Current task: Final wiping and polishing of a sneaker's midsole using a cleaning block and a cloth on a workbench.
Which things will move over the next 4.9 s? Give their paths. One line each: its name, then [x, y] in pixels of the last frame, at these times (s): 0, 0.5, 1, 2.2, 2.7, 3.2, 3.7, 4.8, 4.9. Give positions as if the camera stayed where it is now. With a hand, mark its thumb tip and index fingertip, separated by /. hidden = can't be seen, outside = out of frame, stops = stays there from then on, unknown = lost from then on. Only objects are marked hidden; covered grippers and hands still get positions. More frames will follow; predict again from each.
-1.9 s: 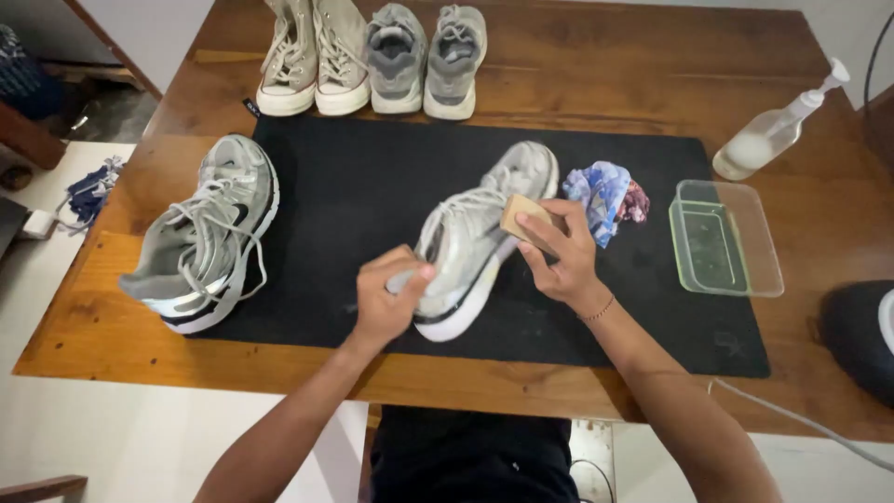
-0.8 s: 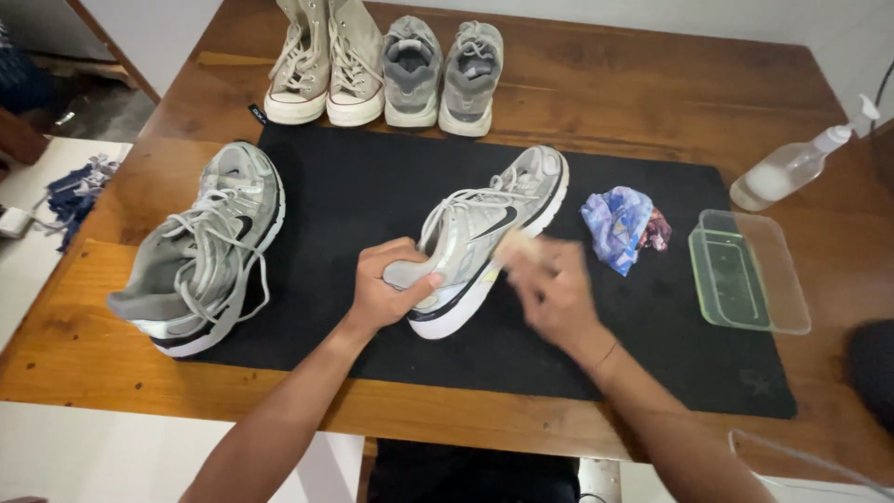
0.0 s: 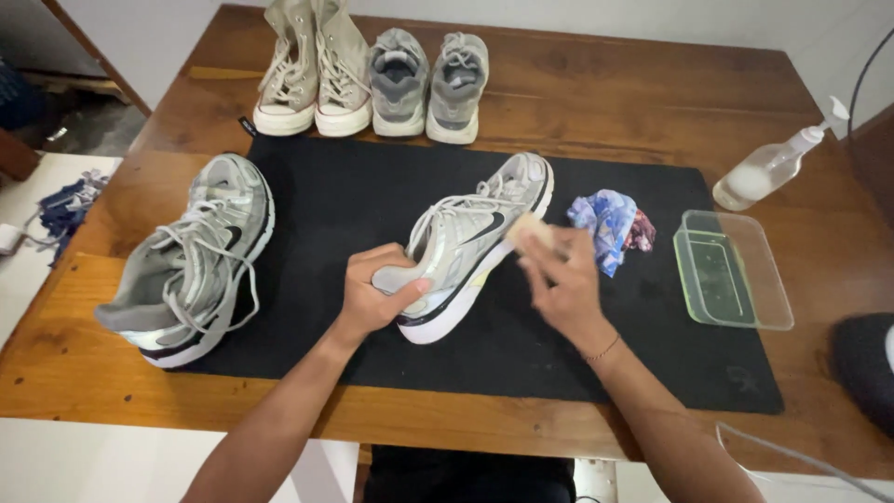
wooden cleaning block brush: [534, 238] [530, 245] [506, 278] [496, 280] [467, 314] [470, 303] [418, 347] [421, 352] [446, 319]
left hand: [431, 277]/[416, 280] [428, 277]/[413, 281] [427, 275]/[411, 282] [430, 276]/[412, 281] [430, 277]/[413, 281] [424, 270]/[421, 281] [432, 279]/[434, 288] [423, 269]/[425, 286] [418, 268]/[421, 284]
right hand: [525, 258]/[524, 238] [522, 266]/[519, 244] [498, 298]/[494, 277] [489, 305]/[480, 284] [465, 336]/[449, 323] [468, 328]/[453, 318] [428, 361]/[403, 353] [418, 366]/[398, 361] [447, 342]/[430, 332]

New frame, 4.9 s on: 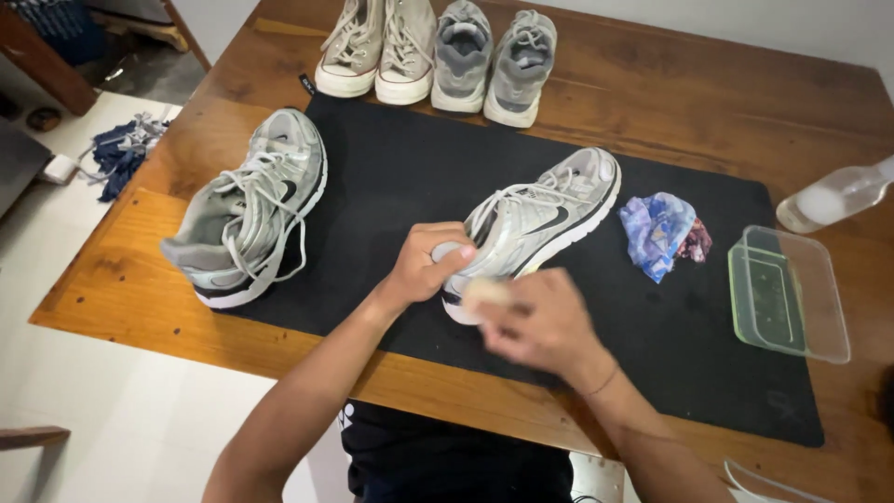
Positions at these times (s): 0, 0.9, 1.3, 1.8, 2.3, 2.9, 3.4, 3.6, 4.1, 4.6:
wooden cleaning block brush: [492, 300] [510, 284] [500, 284] [492, 288] [509, 280] [517, 285] [513, 281] [492, 313] [533, 255] [535, 262]
left hand: [474, 245]/[473, 262] [476, 243]/[464, 261] [459, 234]/[462, 259] [431, 244]/[475, 264] [471, 245]/[467, 261] [469, 242]/[462, 260] [474, 243]/[464, 261] [472, 244]/[465, 262] [473, 248]/[460, 260] [477, 249]/[461, 260]
right hand: [489, 323]/[476, 311] [491, 306]/[487, 292] [491, 312]/[475, 291] [487, 316]/[476, 300] [494, 306]/[489, 290] [501, 315]/[497, 302] [502, 312]/[493, 297] [480, 335]/[470, 323] [521, 277]/[512, 259] [523, 286]/[517, 270]

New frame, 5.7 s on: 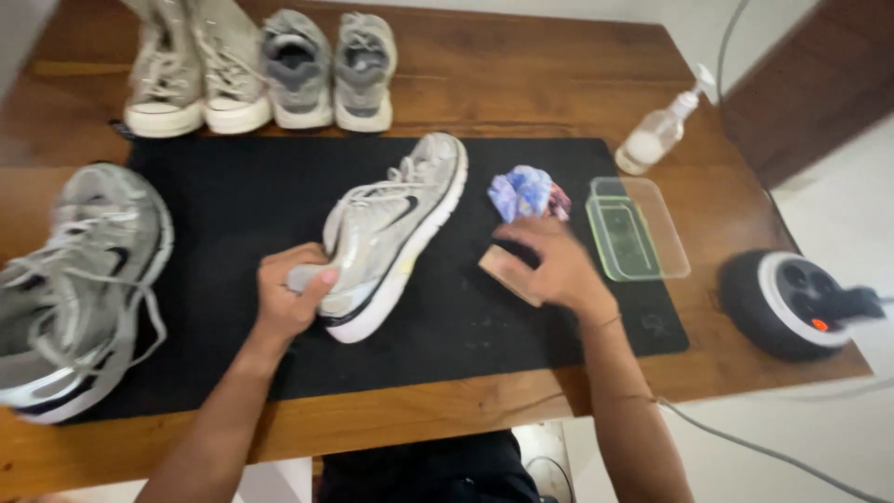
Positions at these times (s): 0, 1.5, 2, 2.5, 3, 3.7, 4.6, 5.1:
blue and maroon patterned cloth: [528, 196] [419, 238] [420, 253] [339, 341] [366, 301] [341, 366] [394, 303] [409, 282]
left hand: [336, 268]/[328, 284] [339, 262]/[329, 284] [340, 262]/[332, 283] [345, 269]/[341, 286] [320, 260]/[345, 281] [328, 265]/[352, 288] [309, 254]/[344, 280] [316, 254]/[345, 281]
right hand: [495, 260]/[496, 234] [423, 251]/[416, 253] [412, 269]/[409, 259] [356, 365]/[356, 363] [345, 338]/[346, 340] [348, 374]/[360, 384] [400, 330]/[391, 328] [409, 283]/[409, 290]

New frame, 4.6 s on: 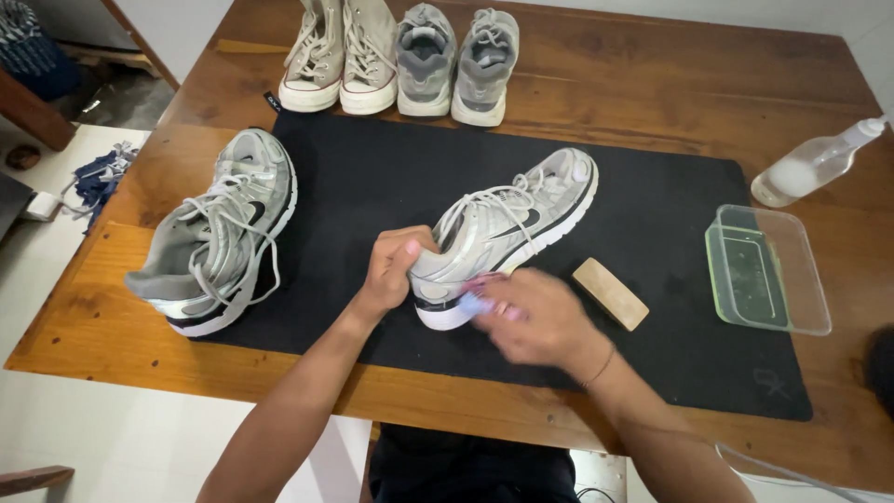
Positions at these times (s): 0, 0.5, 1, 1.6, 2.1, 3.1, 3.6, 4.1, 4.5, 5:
wooden cleaning block brush: [610, 293] [610, 293] [610, 293] [610, 293] [616, 289] [625, 281] [747, 253] [764, 246] [750, 253] [767, 250]
blue and maroon patterned cloth: [482, 298] [498, 280] [500, 271] [533, 252] [565, 233] [643, 221] stops
right hand: [485, 325]/[475, 321] [500, 281]/[498, 288] [491, 289]/[494, 284] [526, 256]/[523, 251] [564, 224]/[564, 219] [612, 306]/[612, 267] [742, 274]/[748, 265] [753, 274]/[763, 247] [736, 279]/[740, 264] [759, 275]/[764, 252]

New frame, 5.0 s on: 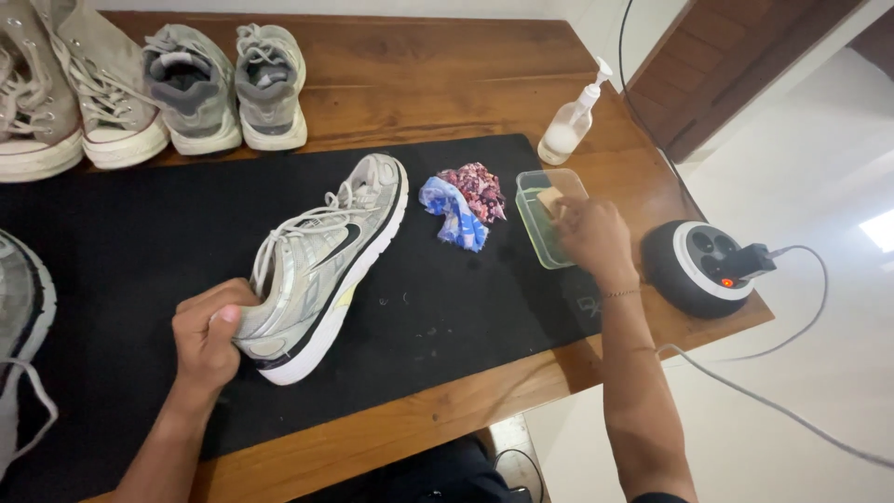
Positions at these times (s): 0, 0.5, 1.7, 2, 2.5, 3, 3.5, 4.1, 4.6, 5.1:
gray and white Nike sneaker: [323, 265] [325, 265] [328, 262] [323, 257] [315, 252] stops
wooden cleaning block brush: [555, 203] [557, 199] [546, 209] [301, 328] [268, 334] [312, 258] [283, 318] [319, 263] [267, 355] [266, 347]
left hand: [232, 299]/[262, 323] [235, 299]/[263, 324] [240, 315]/[262, 312] [222, 299]/[257, 319] [220, 286]/[246, 319] [228, 285]/[245, 322] [231, 281]/[244, 321] [233, 282]/[245, 320] [236, 283]/[247, 321] [238, 288]/[248, 322]
right hand: [560, 223]/[558, 203] [556, 222]/[560, 201] [547, 217]/[553, 186] [336, 340]/[313, 325] [318, 330]/[294, 332] [348, 266]/[327, 255] [322, 325]/[302, 322] [348, 276]/[334, 270] [307, 360]/[296, 360] [314, 344]/[298, 345]

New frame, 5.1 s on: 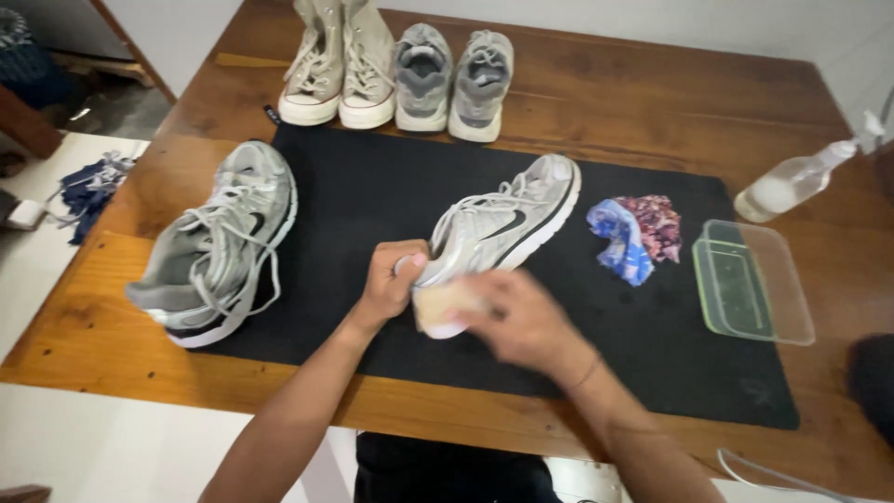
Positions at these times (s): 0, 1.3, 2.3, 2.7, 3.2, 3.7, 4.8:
wooden cleaning block brush: [448, 305] [476, 295] [499, 277] [495, 281] [504, 272] [496, 282] [487, 293]
right hand: [467, 318]/[455, 314] [487, 310]/[474, 308] [505, 293]/[494, 289] [504, 297]/[491, 294] [510, 284]/[496, 284] [506, 297]/[490, 296] [494, 304]/[478, 306]

